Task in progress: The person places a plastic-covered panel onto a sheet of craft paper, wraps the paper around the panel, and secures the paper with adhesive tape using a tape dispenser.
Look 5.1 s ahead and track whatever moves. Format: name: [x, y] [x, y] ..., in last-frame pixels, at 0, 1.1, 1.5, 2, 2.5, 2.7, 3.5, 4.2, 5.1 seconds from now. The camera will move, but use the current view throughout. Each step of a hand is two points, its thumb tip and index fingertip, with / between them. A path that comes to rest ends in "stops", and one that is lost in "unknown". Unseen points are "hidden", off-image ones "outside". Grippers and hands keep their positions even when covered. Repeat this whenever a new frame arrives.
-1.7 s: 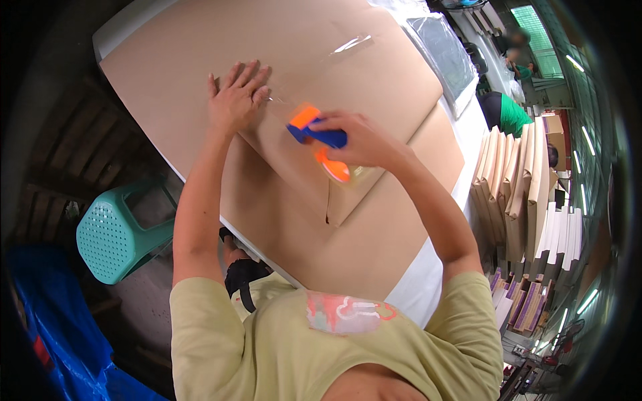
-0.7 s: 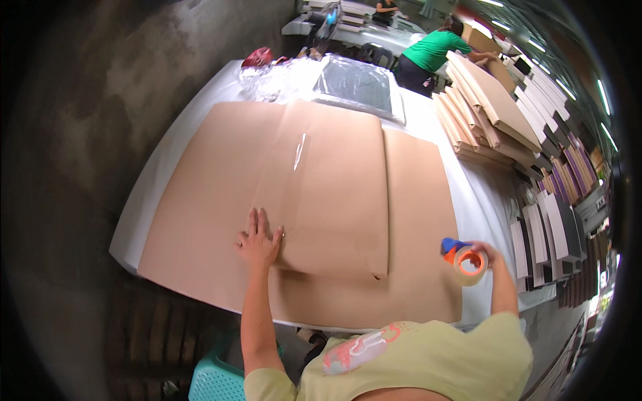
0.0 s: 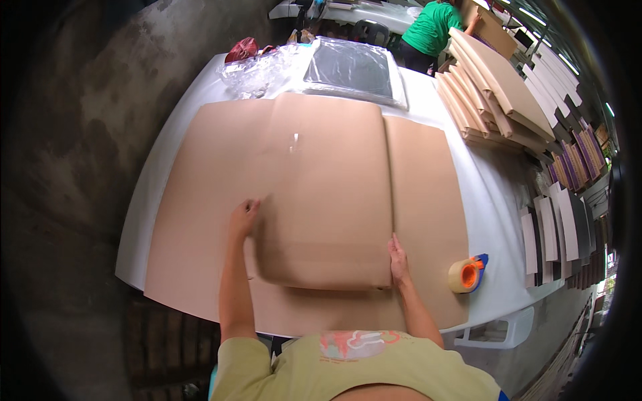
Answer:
panel wrapped in brown paper: [325, 190] [283, 199] [309, 211] [323, 220] [319, 220] [322, 222] [320, 215] [315, 209] [299, 205]
left hand: [259, 201]/[254, 203] [226, 221]/[215, 206] [260, 179]/[248, 175] [231, 248]/[239, 229] [247, 247]/[243, 203] [254, 250]/[246, 210] [322, 324]/[326, 307] [268, 227]/[233, 225] [291, 204]/[296, 183]
right hand: [394, 243]/[395, 236] [372, 174]/[384, 172] [385, 209]/[393, 216] [404, 272]/[403, 259] [380, 267]/[401, 238] [373, 264]/[395, 233] [325, 314]/[332, 294] [372, 266]/[392, 260] [297, 212]/[303, 187]

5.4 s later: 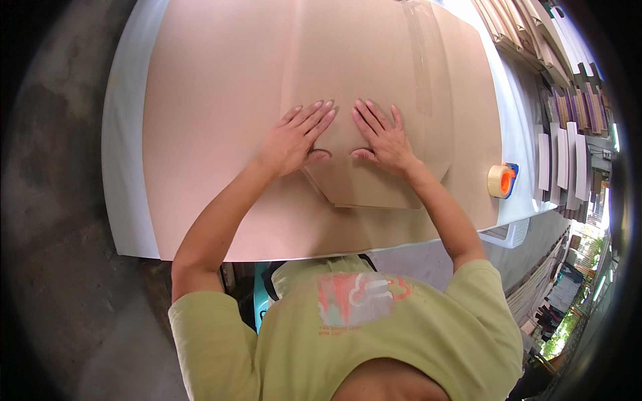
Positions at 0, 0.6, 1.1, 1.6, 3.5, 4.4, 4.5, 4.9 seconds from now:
panel wrapped in brown paper: [366, 90] [374, 85] [383, 78] [384, 85] [377, 72] [374, 77] [378, 75] [374, 67]
left hand: [327, 153]/[334, 112] [371, 154]/[375, 111] [354, 157]/[367, 108] [345, 145]/[365, 112] [277, 148]/[304, 121] [323, 124]/[312, 114] [337, 128]/[325, 105] [372, 147]/[358, 121]
right hand: [354, 152]/[355, 111] [389, 162]/[384, 129] [417, 165]/[427, 136] [405, 154]/[409, 121] [417, 157]/[411, 146] [413, 135]/[418, 137] [411, 135]/[419, 138] [411, 145]/[430, 125]

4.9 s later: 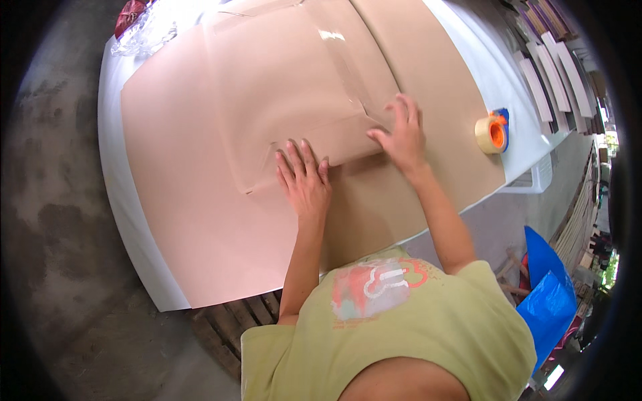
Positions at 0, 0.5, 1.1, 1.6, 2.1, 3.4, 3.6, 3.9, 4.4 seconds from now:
orange and blue tape dispenser: [493, 132] [493, 132] [478, 126] [381, 86] [284, 152] [333, 137] [349, 128] [439, 106] [471, 88]
panel wrapped in brown paper: [296, 85] [320, 84] [306, 84] [302, 94] [278, 96] [306, 86] [309, 89] [312, 88] [293, 84]
left hand: [326, 161]/[303, 143] [317, 147]/[275, 144] [282, 130]/[247, 148] [283, 134]/[262, 129] [228, 150]/[251, 129] [275, 135]/[248, 132] [265, 137]/[236, 137] [258, 141]/[231, 141] [247, 160]/[222, 156]
right hand: [367, 141]/[378, 113] [358, 167]/[354, 120] [482, 131]/[484, 119] [407, 77]/[368, 56] [306, 134]/[269, 139] [342, 132]/[316, 129] [366, 121]/[339, 119] [441, 107]/[423, 101] [478, 77]/[464, 74]

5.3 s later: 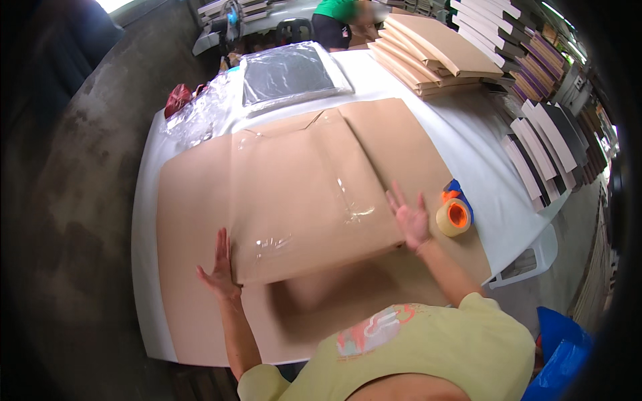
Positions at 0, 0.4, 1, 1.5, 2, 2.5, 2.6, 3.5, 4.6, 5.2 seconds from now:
panel wrapped in brown paper: [311, 195] [326, 197] [293, 132] [409, 69] [439, 40] [434, 38] stops
left hand: [198, 263]/[222, 230] [32, 290]/[40, 220] [218, 211]/[206, 202] [472, 2]/outside [410, 114]/[406, 78] [360, 233]/[344, 203] [360, 262]/[337, 238] [288, 279]/[263, 257] [236, 127]/[223, 135] [249, 95]/[238, 107]
right hand: [422, 190]/[391, 184] [556, 156]/[496, 87] [389, 183]/[393, 160] [473, 145]/[455, 134] [461, 45]/[458, 49] [474, 40]/[461, 35] [476, 39]/[465, 34] [407, 157]/[397, 143] [350, 102]/[367, 99] [331, 71]/[347, 75]

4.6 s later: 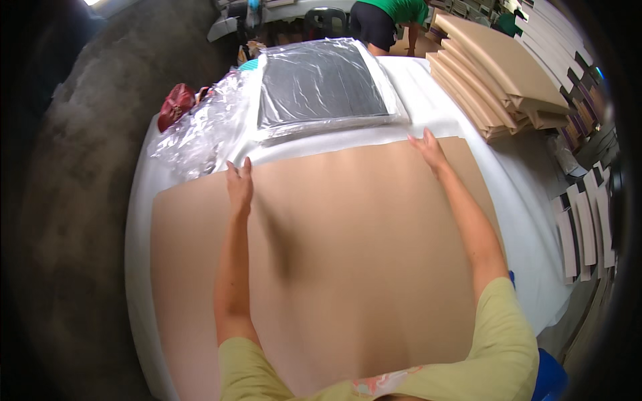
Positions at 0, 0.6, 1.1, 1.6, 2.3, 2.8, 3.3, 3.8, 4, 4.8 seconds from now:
dark plastic-covered panel: [321, 84] [333, 95] [330, 103] [347, 238] outside [359, 342] [352, 246] [299, 400] outside [329, 330]
left hand: [251, 158]/[234, 161] [273, 104]/[257, 118] [275, 122]/[275, 133] [271, 310]/[266, 307] unknown
right hand: [410, 138]/[428, 132] [386, 86]/[403, 91] [389, 105]/[399, 115] [430, 289]/[432, 290] unknown

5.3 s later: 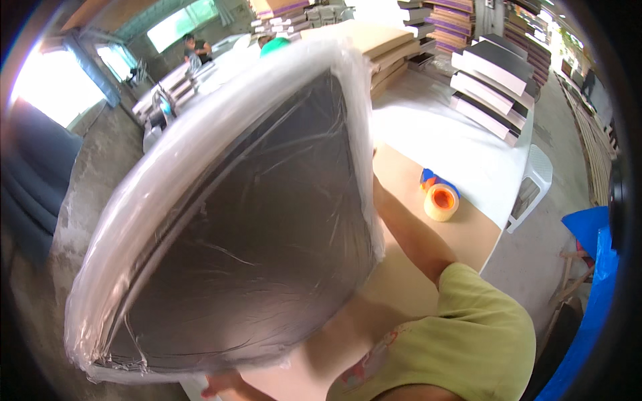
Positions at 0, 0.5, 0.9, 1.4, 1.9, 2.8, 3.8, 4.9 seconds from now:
dark plastic-covered panel: [256, 236] [256, 233] [248, 230] [274, 241] [271, 281] [257, 230] [312, 277] [318, 269]
left hand: [207, 390]/[186, 340] [210, 333]/[190, 306] [211, 319]/[191, 301] [215, 342]/[195, 332] [222, 384]/[198, 361] [256, 326]/[239, 321] [220, 369]/[209, 380] [224, 389]/[216, 394]
right hand: [371, 152]/[334, 150] [363, 166]/[331, 175] [364, 183]/[337, 185] [369, 246]/[360, 206] [368, 250]/[360, 209] [358, 214]/[360, 199] [347, 242]/[359, 238] [350, 236]/[364, 231]

